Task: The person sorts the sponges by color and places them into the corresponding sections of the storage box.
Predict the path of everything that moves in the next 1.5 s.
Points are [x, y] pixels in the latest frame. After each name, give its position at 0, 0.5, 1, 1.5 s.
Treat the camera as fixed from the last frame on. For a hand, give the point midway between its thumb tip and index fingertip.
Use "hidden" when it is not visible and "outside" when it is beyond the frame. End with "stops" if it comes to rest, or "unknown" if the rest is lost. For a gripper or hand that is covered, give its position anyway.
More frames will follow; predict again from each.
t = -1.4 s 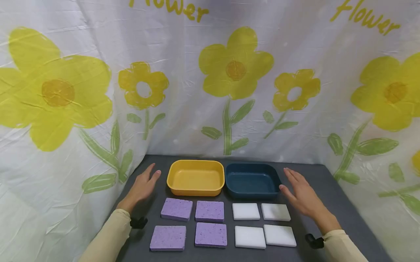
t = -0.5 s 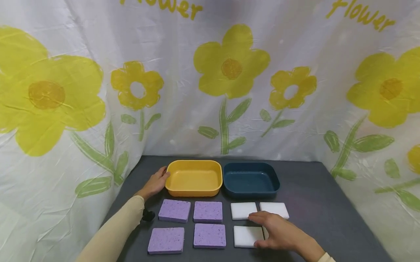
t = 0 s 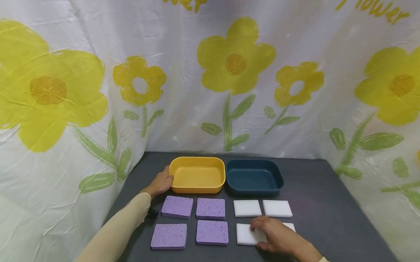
white sponge: [249, 234] [249, 234] [249, 228] [244, 189]
right hand: [249, 237] [249, 236] [250, 230] [244, 192]

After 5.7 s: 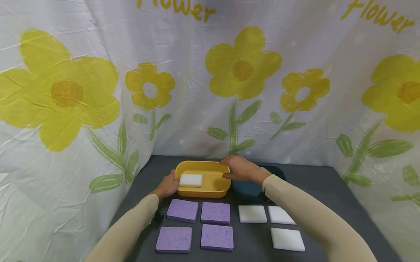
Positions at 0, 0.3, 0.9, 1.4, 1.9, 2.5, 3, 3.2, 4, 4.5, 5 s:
white sponge: [252, 214] [252, 214] [252, 214] [252, 214] [249, 213] [250, 213] [248, 206] [245, 199] [217, 180] [204, 174] [195, 173]
right hand: [217, 171] [225, 176] [233, 195] [240, 210] [247, 217] [247, 217] [246, 210] [242, 203] [215, 183] [202, 177] [192, 176]

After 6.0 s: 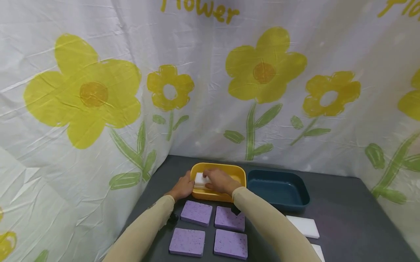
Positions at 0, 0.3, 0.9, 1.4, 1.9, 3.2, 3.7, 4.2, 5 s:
right hand: [201, 181] [203, 181] [219, 180] [231, 183] [245, 187] [283, 217] [293, 228] [297, 229] [295, 224]

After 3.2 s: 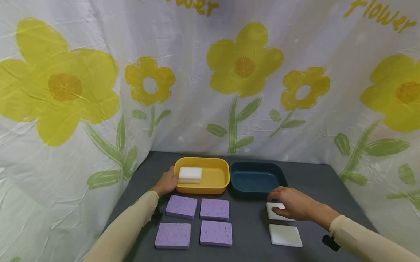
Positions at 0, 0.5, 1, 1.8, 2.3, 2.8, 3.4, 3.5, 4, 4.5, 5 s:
white sponge: [278, 211] [278, 211] [279, 211] [278, 208] [272, 203] [259, 192] [234, 174] [231, 173] [219, 170] [214, 171] [213, 176]
right hand: [264, 205] [273, 215] [277, 215] [275, 211] [269, 205] [258, 193] [234, 176] [230, 174] [218, 171] [213, 173] [211, 177]

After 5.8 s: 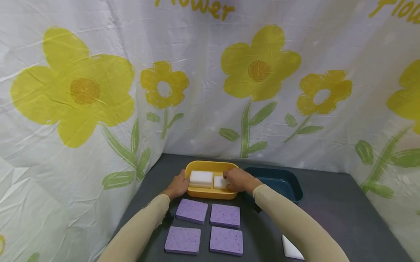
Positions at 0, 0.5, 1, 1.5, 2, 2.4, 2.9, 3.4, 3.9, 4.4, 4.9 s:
white sponge: [291, 249] [291, 249] [291, 249] [291, 249] [291, 249] [291, 249] [291, 249] [298, 251] [298, 248] [285, 230] [269, 213]
right hand: [221, 182] [225, 181] [236, 185] [245, 191] [254, 201] [260, 210] [273, 226] [285, 248] [286, 247] [274, 226] [260, 210]

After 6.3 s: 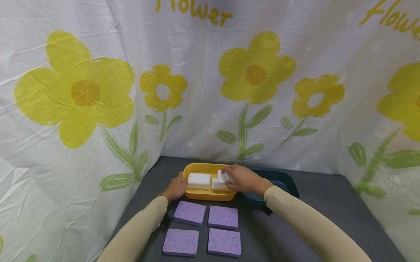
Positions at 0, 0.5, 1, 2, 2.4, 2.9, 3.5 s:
left hand: [183, 177] [182, 177] [182, 177] [182, 176] [182, 177] [181, 163] unknown
right hand: [220, 178] [217, 178] [214, 176] [214, 182] [214, 179] [229, 168] [259, 165]

